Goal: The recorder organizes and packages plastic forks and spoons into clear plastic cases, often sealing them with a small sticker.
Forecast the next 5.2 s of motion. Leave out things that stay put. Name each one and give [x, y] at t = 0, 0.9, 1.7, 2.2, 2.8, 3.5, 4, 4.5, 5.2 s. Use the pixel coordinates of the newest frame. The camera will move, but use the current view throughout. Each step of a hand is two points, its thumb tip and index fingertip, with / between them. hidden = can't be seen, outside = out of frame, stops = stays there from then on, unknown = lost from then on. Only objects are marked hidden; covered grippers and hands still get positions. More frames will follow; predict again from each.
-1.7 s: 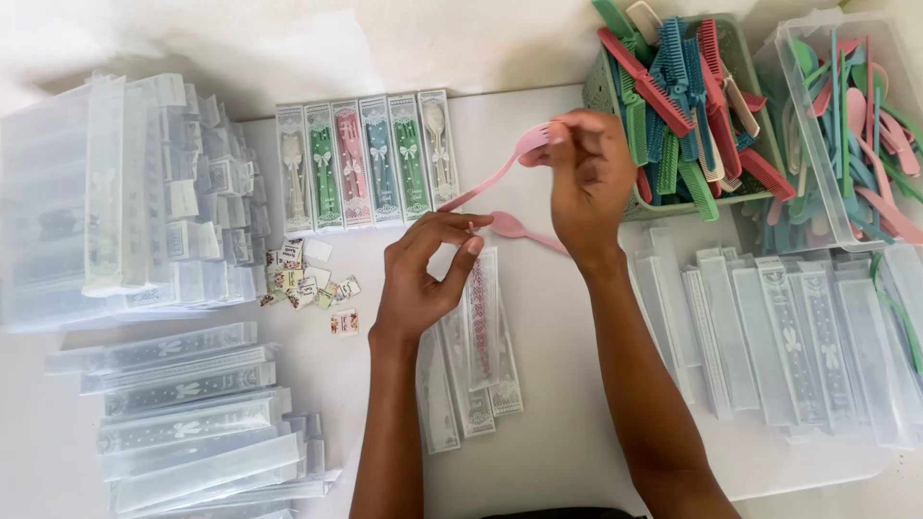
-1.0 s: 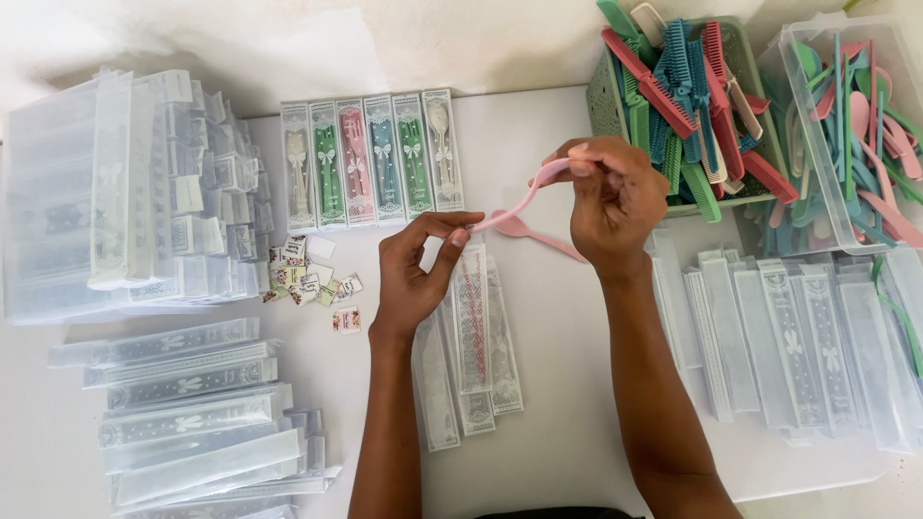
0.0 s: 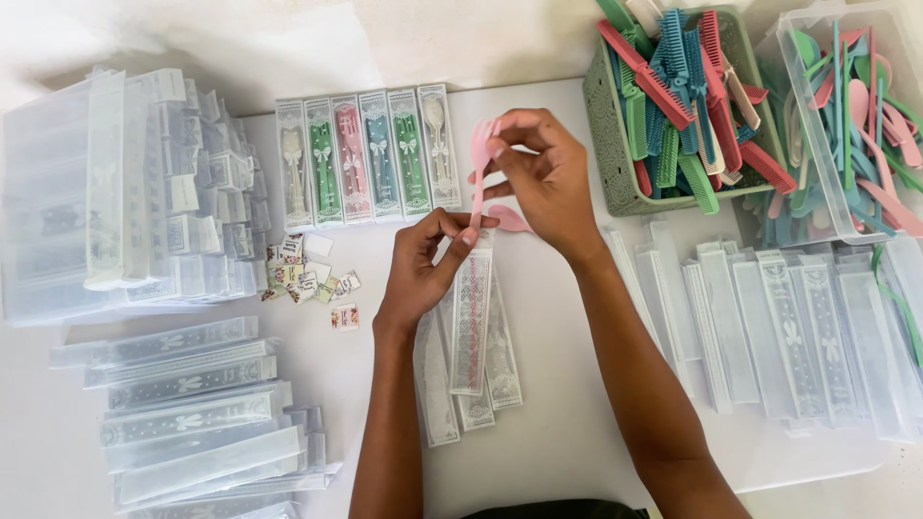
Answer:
pink plastic fork: [477, 187] [468, 201] [462, 266] [464, 285] [457, 301] [456, 307] hidden hidden hidden
pink plastic spoon: [516, 222] hidden hidden hidden hidden [507, 225] [538, 142] [479, 164] [459, 227]
left hand: [474, 228]/[459, 249] [469, 229]/[456, 243] [464, 217]/[452, 234] [456, 216]/[450, 234] [445, 216]/[442, 234] [443, 217]/[437, 240] [448, 212]/[441, 233] [455, 209]/[451, 228] [450, 209]/[445, 225]
right hand: [496, 146]/[496, 126] [477, 181]/[487, 148] [470, 218]/[474, 220] [474, 215]/[471, 219] [485, 197]/[483, 200] [498, 222]/[518, 205] [557, 107]/[569, 98] [488, 149]/[511, 119] [465, 182]/[461, 179]

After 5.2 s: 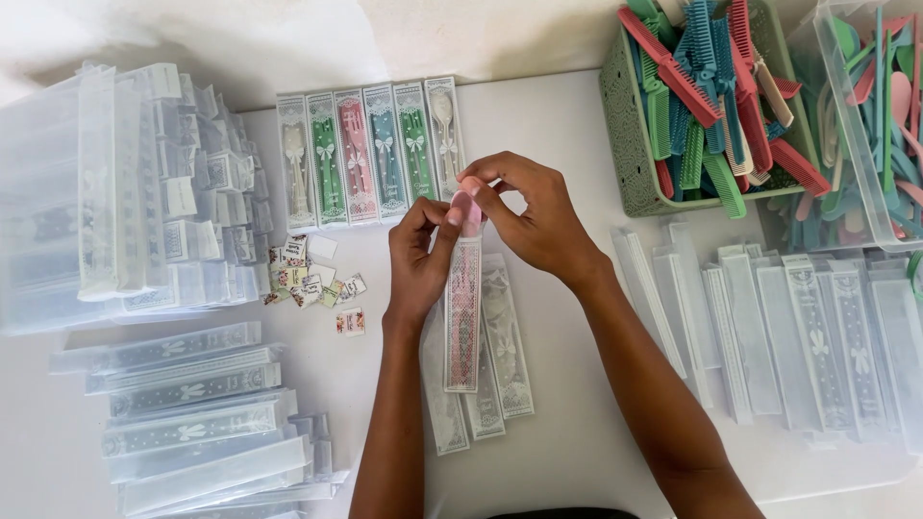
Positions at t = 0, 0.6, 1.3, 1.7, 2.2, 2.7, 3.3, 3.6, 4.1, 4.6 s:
pink plastic spoon: [467, 244] [463, 293] [466, 298] [480, 296] hidden hidden hidden hidden hidden hidden
clear patterned cutlery case with pink contents: [463, 313] [461, 318] [469, 310] [486, 306] [487, 290] [494, 272] [467, 273] [478, 284] [457, 278] [462, 276]
left hand: [456, 212]/[450, 230] [458, 214]/[452, 236] [437, 210]/[434, 231] [443, 213]/[437, 233] [434, 218]/[452, 210] [433, 203]/[441, 202] [445, 205]/[449, 182] [439, 204]/[449, 203] [423, 200]/[436, 197] [431, 200]/[435, 194]
right hand: [472, 186]/[467, 182] [468, 201]/[454, 213] [463, 229]/[476, 224] [467, 225]/[476, 224] [468, 208]/[476, 208] [477, 191]/[477, 184] [482, 182]/[479, 182] [473, 190]/[464, 188] [464, 211]/[457, 196] [463, 210]/[456, 164]

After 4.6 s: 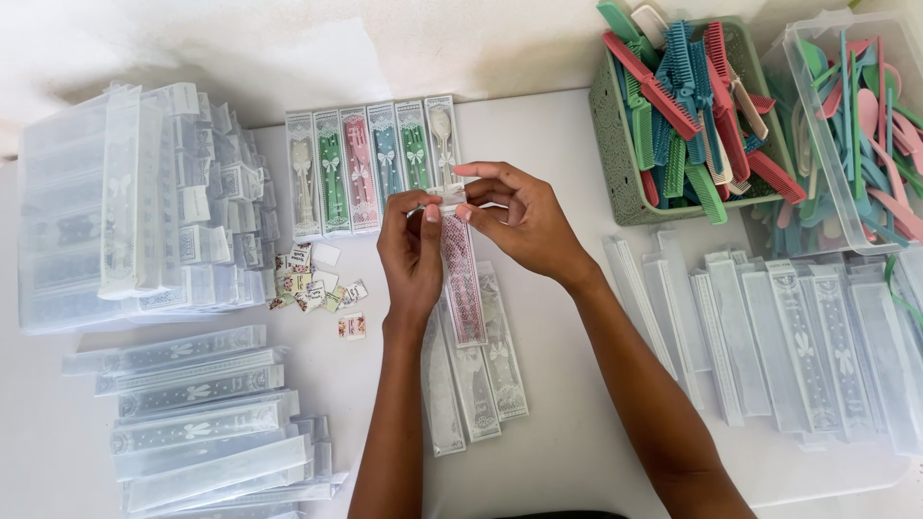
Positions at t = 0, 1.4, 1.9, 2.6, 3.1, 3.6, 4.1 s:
clear patterned cutlery case with pink contents: [461, 277] [478, 285] [487, 259] [476, 258] [496, 185] [480, 148] [475, 155]
left hand: [433, 207]/[436, 201] [432, 202]/[426, 209] [430, 206]/[433, 185] [424, 194]/[429, 194] [389, 190]/[396, 178] [372, 213]/[383, 211] [385, 214]/[392, 210]
right hand: [462, 215]/[455, 173] [455, 253]/[444, 190] [482, 221]/[455, 208] [486, 271]/[479, 224] [502, 214]/[512, 176] [482, 153]/[484, 140] [484, 160]/[488, 134]

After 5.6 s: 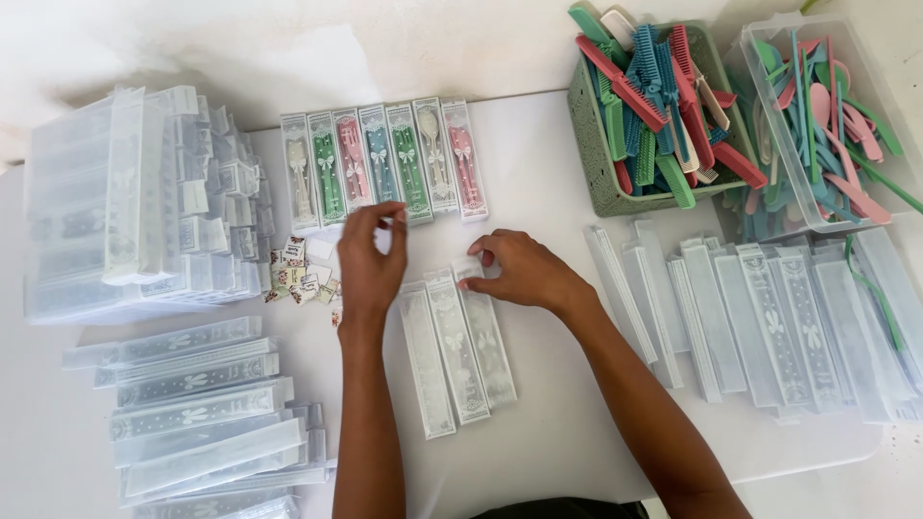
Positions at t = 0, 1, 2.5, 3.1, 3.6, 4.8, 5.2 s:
empty clear patterned cutlery case: [486, 333] [490, 256] [477, 282] [502, 288] [502, 292] [493, 278] [512, 281]
left hand: [402, 217]/[401, 208] [469, 206]/[466, 195] [460, 206]/[467, 207] [460, 216]/[475, 200] [452, 222]/[472, 212] [467, 197]/[474, 181] [473, 202]/[482, 198]
right hand: [465, 288]/[478, 259] [480, 203]/[480, 191] [482, 213]/[490, 211] [485, 202]/[491, 198] [481, 211]/[487, 207] [498, 183]/[500, 182] [491, 193]/[492, 189]

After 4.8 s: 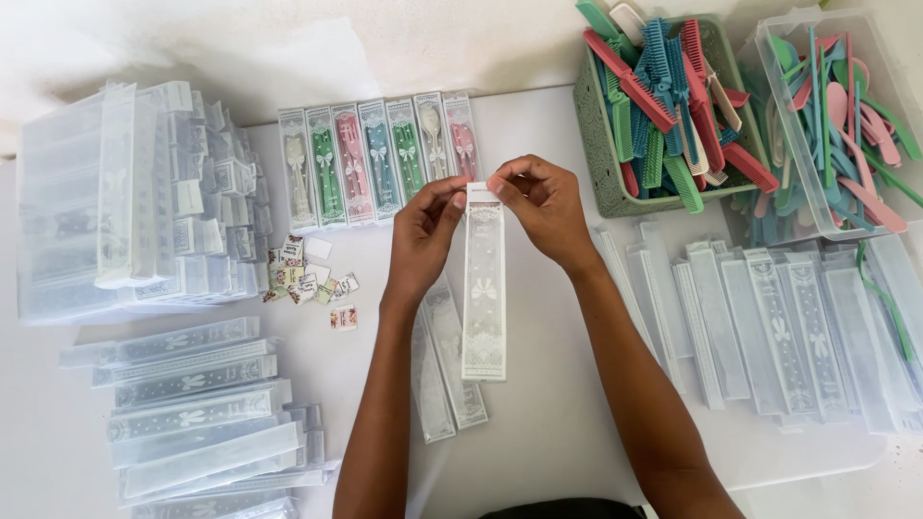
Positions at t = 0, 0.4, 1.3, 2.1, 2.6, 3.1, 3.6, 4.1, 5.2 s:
empty clear patterned cutlery case: [485, 285] [505, 288] [446, 293] [403, 293] stops
green plastic chopsticks: hidden hidden hidden hidden hidden hidden hidden outside [843, 39]
left hand: [461, 198]/[469, 181] [468, 203]/[477, 198] [415, 209]/[423, 211] [376, 205]/[383, 221] [380, 202]/[388, 220] [381, 201]/[389, 217] [386, 199]/[395, 215] stops
right hand: [494, 184]/[495, 183] [486, 194]/[487, 190] [491, 202]/[491, 193] [864, 2]/[857, 6] [833, 55]/[851, 58] outside/[889, 5] [823, 36]/[856, 43] [836, 35]/[887, 62] [836, 84]/[856, 91]

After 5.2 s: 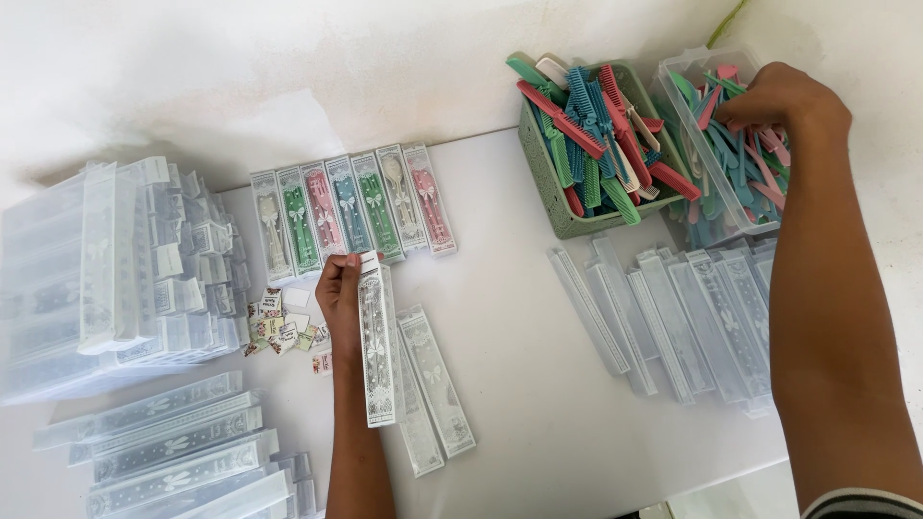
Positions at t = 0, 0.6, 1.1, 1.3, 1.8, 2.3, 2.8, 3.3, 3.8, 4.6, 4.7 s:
empty clear patterned cutlery case: [376, 340] [377, 340] [376, 340] [377, 340] [378, 340] [376, 341] [371, 341] [377, 341] [379, 343] [410, 310] [414, 299]
green plastic spoon: hidden hidden hidden hidden hidden [643, 100] [470, 319] [461, 317] stops
green plastic fork: hidden [770, 34] [724, 61] [715, 69] [711, 72] [691, 32] [457, 277] [461, 265] [491, 282] stops
green plastic chopsticks: [725, 85] [764, 24] [711, 46] [705, 53] [708, 65] [597, 166] [489, 265] [450, 258] [454, 239] [468, 193] [468, 194]
left hand: [351, 255]/[363, 269] [352, 256]/[362, 269] [351, 256]/[361, 269] [352, 255]/[364, 268] [352, 255]/[363, 268] [352, 255]/[361, 271] [345, 255]/[356, 269] [351, 254]/[358, 271] [354, 256]/[363, 270] [379, 228]/[384, 230] [385, 228]/[387, 230]
right hand: [728, 121]/[746, 125] [765, 54]/[782, 63] [689, 86]/[731, 86] [693, 106]/[727, 101] [687, 107]/[720, 95] [650, 52]/[677, 48] [455, 290]/[477, 282] [448, 296]/[472, 259] [470, 249]/[468, 247] [463, 193]/[467, 187] [461, 196]/[465, 190]

